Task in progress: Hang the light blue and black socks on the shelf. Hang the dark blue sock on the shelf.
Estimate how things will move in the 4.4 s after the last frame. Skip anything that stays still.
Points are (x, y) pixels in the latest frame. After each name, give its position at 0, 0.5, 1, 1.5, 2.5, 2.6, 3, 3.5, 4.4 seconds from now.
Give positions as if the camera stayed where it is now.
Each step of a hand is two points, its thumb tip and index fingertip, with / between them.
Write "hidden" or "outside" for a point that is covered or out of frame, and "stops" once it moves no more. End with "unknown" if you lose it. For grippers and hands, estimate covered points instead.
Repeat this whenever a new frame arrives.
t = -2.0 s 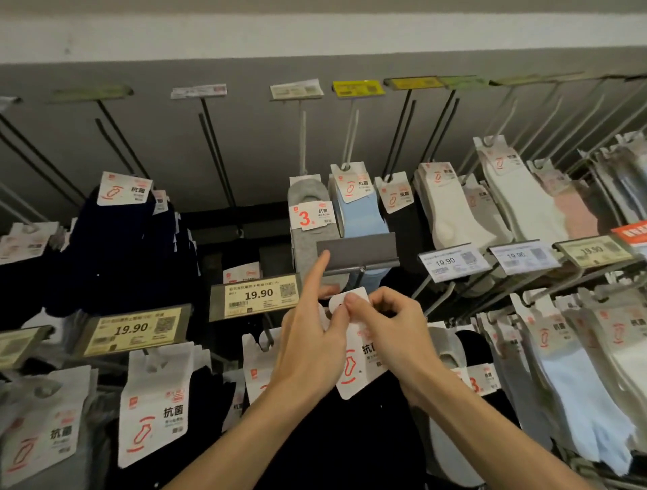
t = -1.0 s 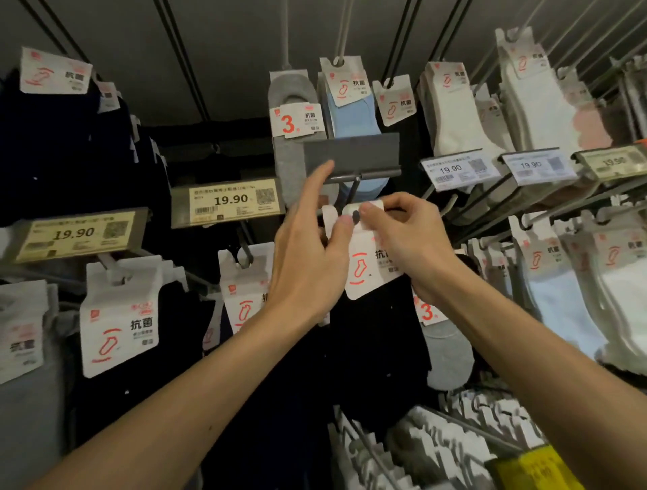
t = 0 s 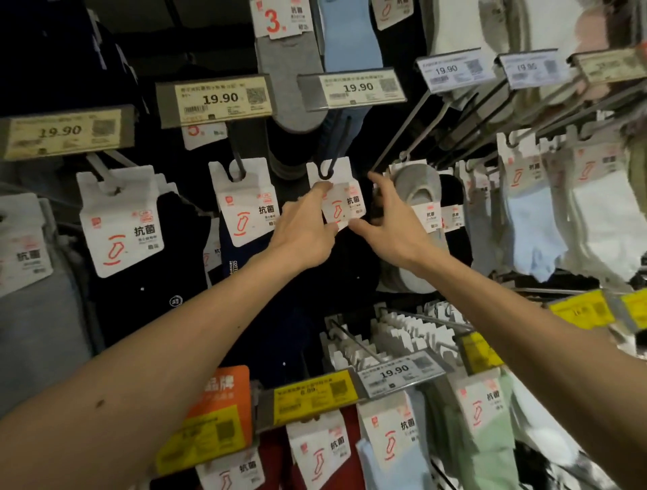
left hand: (333, 224)/(330, 182) (423, 447)/(355, 460) unknown
right hand: (347, 223)/(367, 174) outside unknown

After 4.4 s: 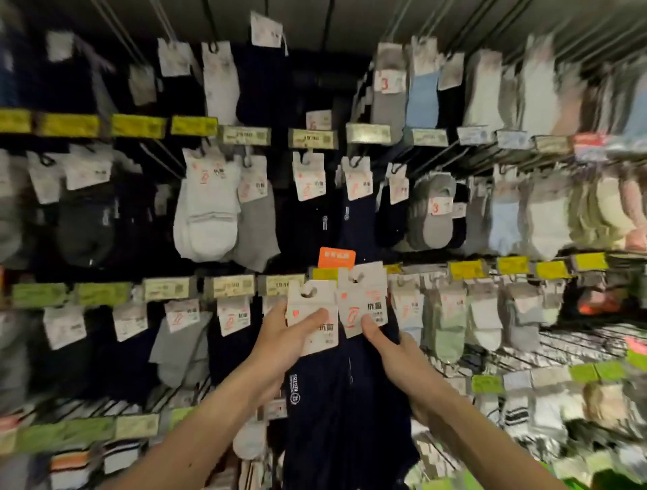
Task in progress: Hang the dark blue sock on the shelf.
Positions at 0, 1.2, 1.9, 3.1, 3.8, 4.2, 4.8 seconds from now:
dark blue socks with white card: (313, 389) (372, 228) (369, 206) (374, 221) (374, 221) hidden hidden
dark blue socks with white card: (374, 384) (418, 212) (412, 200) (414, 226) (406, 253) (381, 251) (358, 223)
dark blue socks with white card: (386, 384) (426, 212) (421, 201) (426, 230) (424, 250) (412, 249) (413, 221)
left hand: (329, 311)/(324, 299) (367, 155)/(362, 140) (364, 138)/(367, 135) (396, 157)/(400, 170) (390, 198)/(389, 198) (365, 197)/(368, 195) (373, 157)/(364, 130)
right hand: (362, 315)/(349, 324) (412, 165)/(404, 167) (409, 159)/(399, 161) (413, 183)/(402, 184) (417, 198)/(399, 214) (413, 212)/(402, 217) (420, 175)/(407, 183)

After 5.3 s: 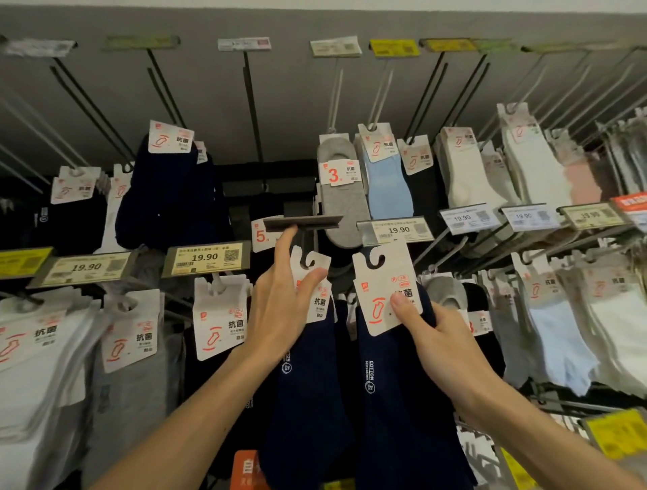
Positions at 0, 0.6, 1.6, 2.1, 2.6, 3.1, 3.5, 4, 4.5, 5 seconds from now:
dark blue socks with white card: (308, 369) (305, 378) (293, 366) (316, 376) (292, 387) hidden hidden hidden hidden hidden
dark blue socks with white card: (404, 374) (403, 377) (385, 374) (391, 381) (355, 379) (333, 369) (330, 367) (331, 376) (317, 361) (317, 358)
hinged price tag holder, yellowish 19.90 label: (303, 222) (301, 223) (300, 216) (300, 214) (304, 239) (301, 227) (302, 219) (305, 234) stops
left hand: (322, 267)/(293, 225) (312, 269)/(291, 221) (301, 245)/(296, 219) (307, 268)/(288, 216) (307, 326)/(298, 281) (298, 266)/(285, 231) (297, 259)/(290, 213) (324, 372)/(314, 322) (309, 403)/(307, 335) (327, 432)/(288, 344)
right hand: (394, 295)/(376, 310) (388, 304)/(370, 322) (374, 312)/(354, 321) (374, 303)/(363, 299) (339, 287)/(328, 297) (317, 282)/(321, 253) (318, 272)/(310, 247) (314, 372)/(319, 300) (311, 397)/(315, 330) (313, 416)/(334, 340)

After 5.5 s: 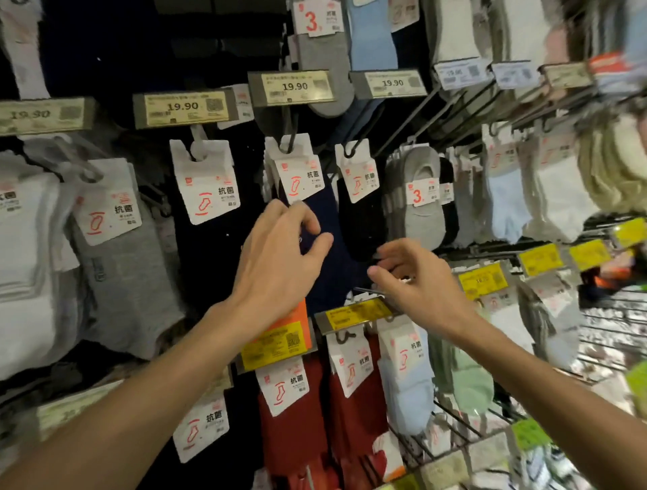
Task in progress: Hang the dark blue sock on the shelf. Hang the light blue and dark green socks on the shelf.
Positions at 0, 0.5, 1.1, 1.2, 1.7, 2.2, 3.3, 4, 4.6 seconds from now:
light blue socks with white card: hidden hidden hidden hidden hidden hidden outside outside (530, 415)
left hand: (334, 232)/(323, 233) outside outside outside unknown
right hand: (367, 268)/(377, 253) outside unknown

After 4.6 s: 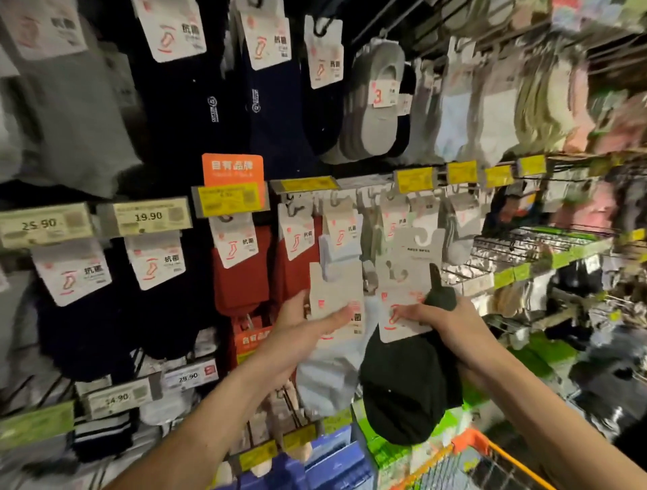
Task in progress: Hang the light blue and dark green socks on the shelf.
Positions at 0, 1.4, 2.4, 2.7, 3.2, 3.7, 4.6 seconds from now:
light blue socks with white card: (334, 343) (351, 250) (349, 248) (341, 248) stops
dark green socks with white card: (402, 364) (418, 284) (420, 296) (421, 297) (425, 304) (391, 298) outside
dark green socks with white card: (427, 349) (443, 269) (444, 280) (446, 283) (450, 289) (431, 281) outside
light blue socks with white card: (418, 258) (432, 198) (434, 210) (437, 214) (438, 218) (431, 217) (66, 390)
hinged price tag holder, white label: (362, 182) (365, 168) (355, 172) (358, 182) (358, 182) (358, 182) hidden
left hand: (356, 311)/(340, 290) (355, 204)/(358, 177) (359, 213)/(351, 178) (362, 261)/(354, 228) (354, 256)/(360, 243) (416, 290)/(387, 244) outside
right hand: (397, 317)/(395, 294) (413, 258)/(421, 232) (416, 267)/(424, 242) (419, 269)/(425, 246) (422, 275)/(427, 251) (415, 255)/(409, 244) (36, 483)/(54, 442)

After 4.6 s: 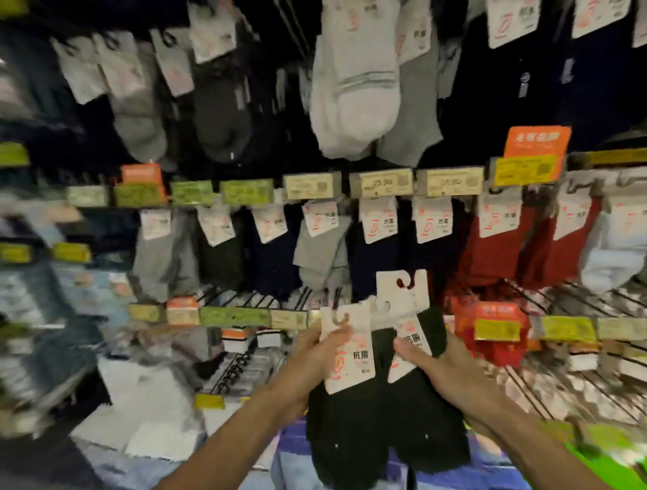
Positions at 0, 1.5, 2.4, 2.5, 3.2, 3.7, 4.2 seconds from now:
dark green socks with white card: (349, 399) (166, 248) (180, 238) (180, 241) (187, 234) (192, 235) (163, 229)
dark green socks with white card: (423, 389) (231, 252) (209, 260) (211, 260) (224, 262) (229, 269) (193, 278)
light blue socks with white card: (404, 295) (234, 192) (219, 196) (221, 196) (231, 199) (235, 209) (210, 223)
hinged price tag holder, green 25.90 label: (194, 192) (194, 192) (189, 170) (190, 171) (185, 171) (188, 171) (189, 190)
left hand: (355, 336)/(356, 335) (169, 202)/(161, 186) (181, 190)/(179, 177) (183, 191)/(180, 178) (206, 215)/(174, 178) (211, 225)/(172, 177) (189, 258)/(184, 237)
right hand: (393, 345)/(393, 326) (218, 234)/(240, 211) (195, 241)/(223, 221) (194, 240)/(226, 221) (214, 240)/(229, 220) (218, 248)/(232, 234) (209, 235)/(206, 235)

